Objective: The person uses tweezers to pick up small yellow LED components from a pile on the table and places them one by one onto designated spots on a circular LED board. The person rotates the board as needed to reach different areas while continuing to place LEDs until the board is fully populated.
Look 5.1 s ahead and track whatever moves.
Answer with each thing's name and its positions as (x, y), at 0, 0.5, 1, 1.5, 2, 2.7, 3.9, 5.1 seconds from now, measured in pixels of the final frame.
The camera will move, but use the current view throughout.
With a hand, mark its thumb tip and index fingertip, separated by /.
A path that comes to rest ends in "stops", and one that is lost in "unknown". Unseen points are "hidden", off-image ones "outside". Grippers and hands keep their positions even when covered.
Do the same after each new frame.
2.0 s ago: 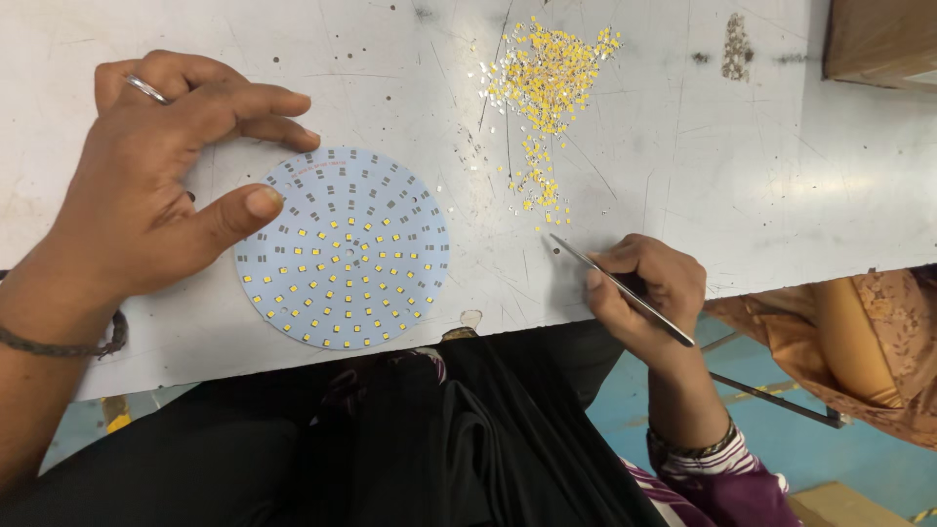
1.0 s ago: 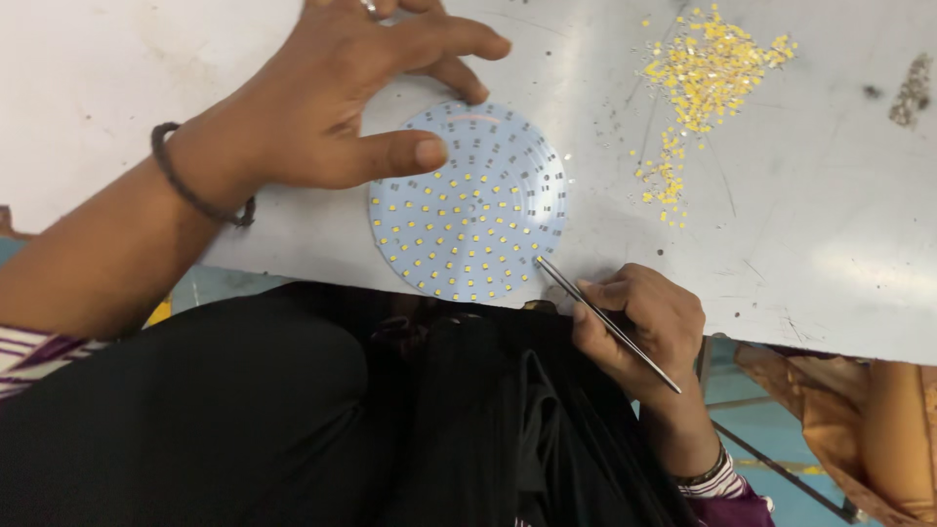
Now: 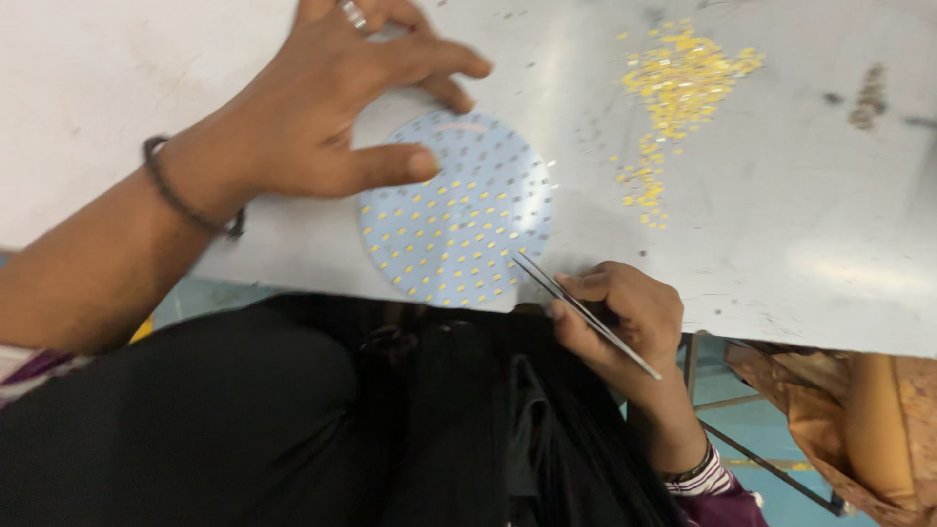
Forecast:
metal tweezers: (587, 315) (651, 296) (628, 302) (625, 301) (629, 302) (592, 355) (628, 279) (493, 284)
left hand: (440, 176)/(478, 65) (436, 196)/(480, 89) (437, 202)/(481, 93) (431, 203)/(475, 96) (429, 208)/(476, 94) (435, 207)/(466, 100) (434, 199)/(478, 91) (427, 195)/(462, 96)
right hand: (553, 304)/(572, 289) (625, 272)/(641, 272) (594, 283)/(617, 273) (590, 290)/(610, 273) (594, 286)/(609, 276) (558, 331)/(581, 328) (597, 267)/(607, 249) (466, 266)/(492, 260)

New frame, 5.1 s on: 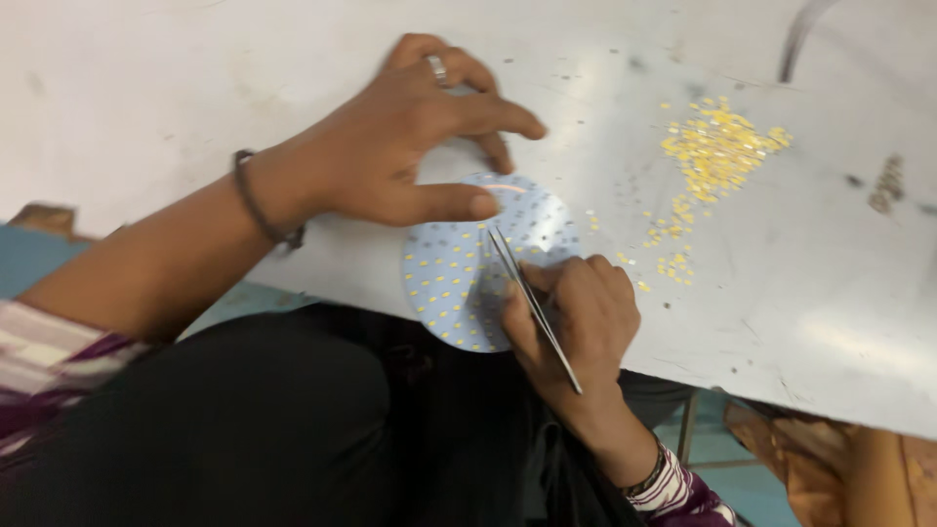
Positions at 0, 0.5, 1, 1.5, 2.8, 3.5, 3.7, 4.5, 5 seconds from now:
metal tweezers: (536, 310) (646, 301) (564, 322) (522, 287) (644, 289) (502, 285) (505, 281) (696, 285) (692, 281)
left hand: (497, 220)/(537, 134) (497, 222)/(540, 130) (495, 211)/(537, 129) (485, 214)/(534, 137) (490, 235)/(538, 148) (481, 219)/(518, 144) (485, 217)/(518, 145) (500, 227)/(549, 145) (490, 229)/(537, 148)
right hand: (511, 290)/(538, 288) (620, 277)/(641, 274) (527, 305)/(544, 294) (489, 283)/(497, 265) (614, 266)/(634, 262) (471, 284)/(471, 262) (473, 280)/(474, 256) (669, 264)/(686, 263) (666, 255)/(683, 256)

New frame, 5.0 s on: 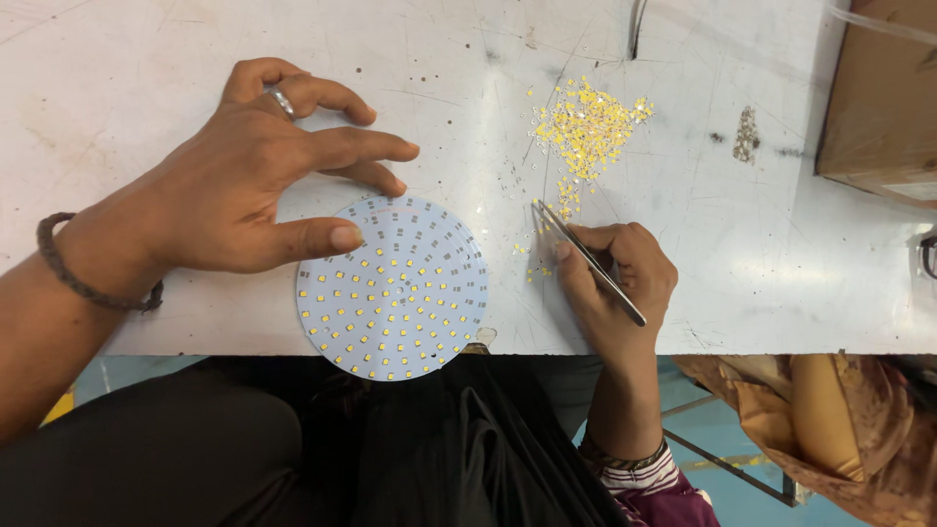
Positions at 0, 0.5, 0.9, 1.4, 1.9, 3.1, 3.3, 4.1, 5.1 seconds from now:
metal tweezers: (590, 263) (406, 297) (383, 286) (485, 283) (602, 296) (408, 296) (406, 297) (581, 311) (575, 301)
left hand: (362, 252)/(407, 157) (348, 216)/(391, 135) (346, 223)/(384, 137) (356, 220)/(391, 134) (364, 247)/(412, 151) (355, 227)/(391, 142) (355, 233)/(393, 144) (368, 249)/(413, 158) (370, 248)/(407, 159)
right hand: (563, 243)/(579, 241) (375, 296)/(375, 276) (352, 291)/(349, 267) (446, 278)/(452, 259) (578, 280)/(584, 278) (371, 290)/(385, 274) (368, 290)/(382, 274) (553, 290)/(569, 293) (546, 281)/(561, 275)

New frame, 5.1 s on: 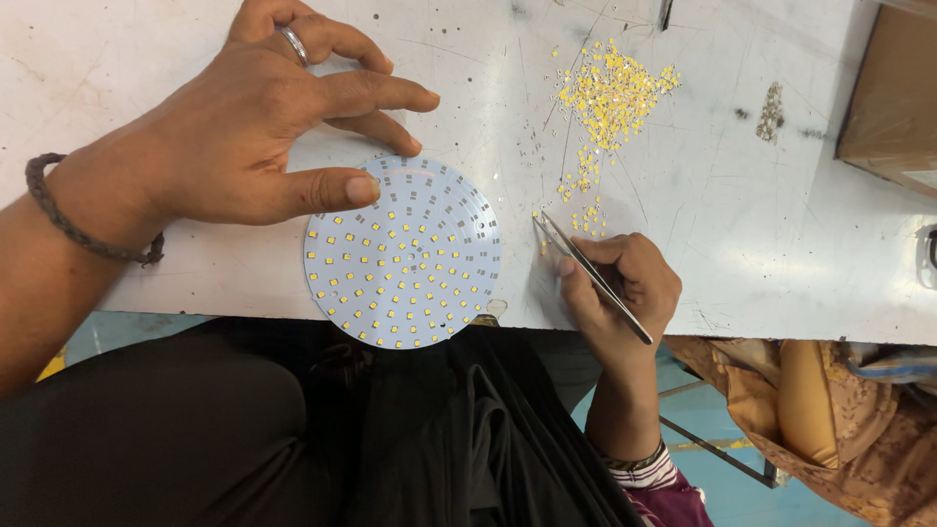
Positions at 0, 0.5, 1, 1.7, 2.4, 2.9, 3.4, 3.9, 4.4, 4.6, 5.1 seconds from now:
metal tweezers: (594, 278) (564, 285) (397, 253) (625, 282) (594, 287) (566, 321) (574, 325) (625, 305) (613, 300) (610, 298) (581, 294)
left hand: (383, 207)/(428, 106) (389, 189)/(430, 88) (369, 179)/(408, 89) (377, 200)/(420, 102) (377, 198)/(429, 98) (366, 195)/(413, 85) (364, 190)/(419, 83) (375, 196)/(424, 90) (383, 194)/(431, 86) (380, 195)/(427, 89) (376, 203)/(424, 90)
right hand: (565, 255)/(581, 249) (532, 259)/(547, 255) (355, 243)/(371, 220) (598, 244)/(606, 245) (568, 264)/(584, 265) (527, 314)/(543, 301) (536, 314)/(553, 305) (587, 286)/(606, 282) (582, 284)/(597, 280) (578, 285)/(594, 277) (548, 294)/(552, 278)

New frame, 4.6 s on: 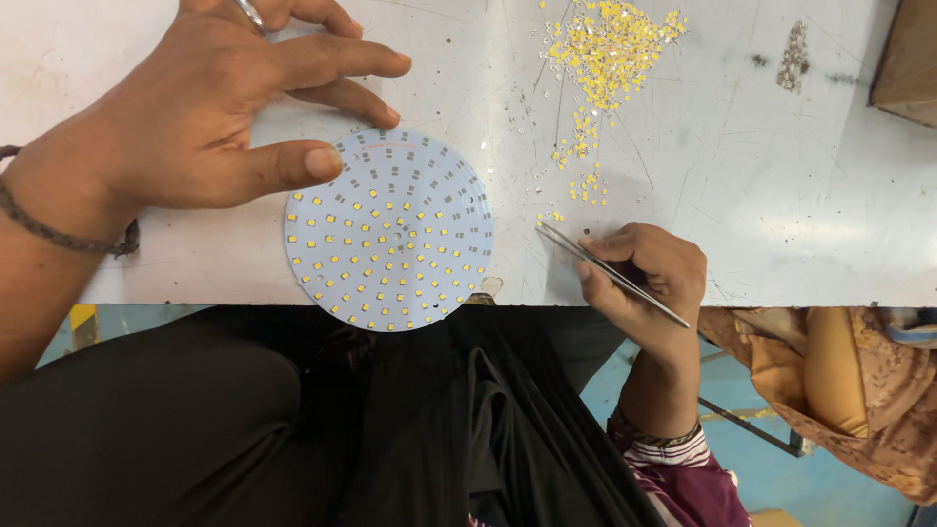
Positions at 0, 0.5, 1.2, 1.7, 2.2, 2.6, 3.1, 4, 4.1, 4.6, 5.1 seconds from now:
metal tweezers: (615, 275) (582, 271) (625, 262) (608, 255) (610, 253) (496, 254) (418, 243) (650, 271) (632, 277) (592, 306) (644, 269)
round pale blue LED board: (389, 230) (389, 230) (389, 230) (389, 230) (389, 230) (389, 230) (389, 230) (389, 230) (389, 230) (372, 208) (385, 220)
left hand: (348, 175)/(396, 59) (347, 185)/(395, 62) (352, 175)/(395, 58) (349, 176)/(396, 61) (363, 168)/(405, 50) (340, 160)/(380, 59) (337, 167)/(378, 64) (120, 55)/(215, 51) (96, 81)/(213, 79) outside (160, 94)/(224, 2)
right hand: (581, 263)/(597, 253) (547, 274)/(551, 257) (588, 251)/(604, 244) (573, 246)/(590, 236) (577, 243)/(590, 235) (459, 238)/(470, 227) (376, 231)/(396, 222) (684, 295)/(659, 293) (670, 299)/(644, 297) (576, 295)/(560, 287) (617, 248)/(626, 244)

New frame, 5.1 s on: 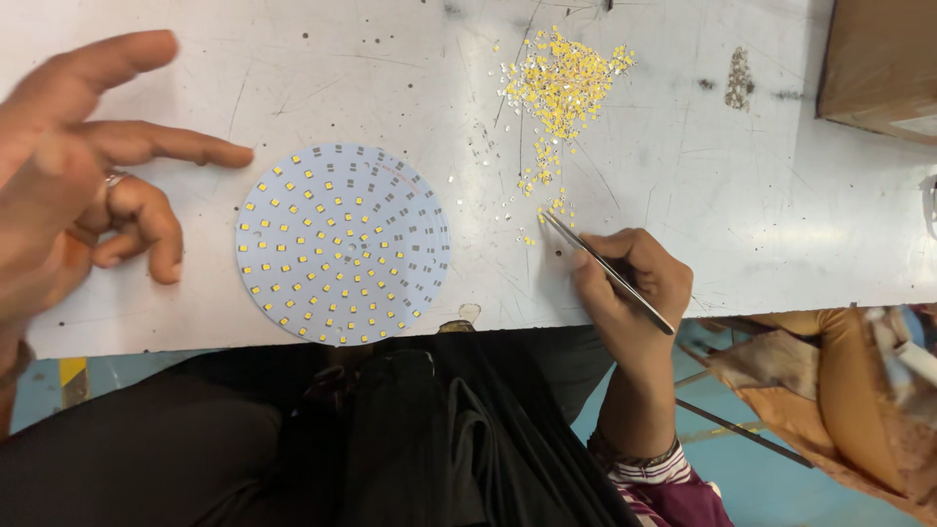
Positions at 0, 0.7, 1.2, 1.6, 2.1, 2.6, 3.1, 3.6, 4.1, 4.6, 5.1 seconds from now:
metal tweezers: (609, 272) (597, 271) (472, 335) (474, 334) (579, 295) (511, 355) (471, 364) (465, 364) (469, 359) stops
tiny yellow LED chip: hidden hidden hidden hidden (514, 236) (436, 301) (407, 300) (406, 299) (416, 294) stops
left hand: (71, 145)/(151, 46) (38, 155)/(106, 51) (163, 211)/(118, 67) (192, 223)/(166, 81) (208, 275)/(204, 108) (211, 265)/(211, 101) (206, 281)/(206, 122) (219, 281)/(222, 113) (214, 273)/(224, 113) (216, 276)/(224, 115) (213, 278)/(221, 120)
right hand: (580, 252)/(590, 248) (573, 251)/(583, 244) (437, 321)/(460, 314) (445, 323)/(467, 311) (553, 278)/(568, 273) (475, 335)/(497, 332) (437, 339)/(468, 342) (435, 340)/(464, 339) (441, 338)/(467, 336) stops

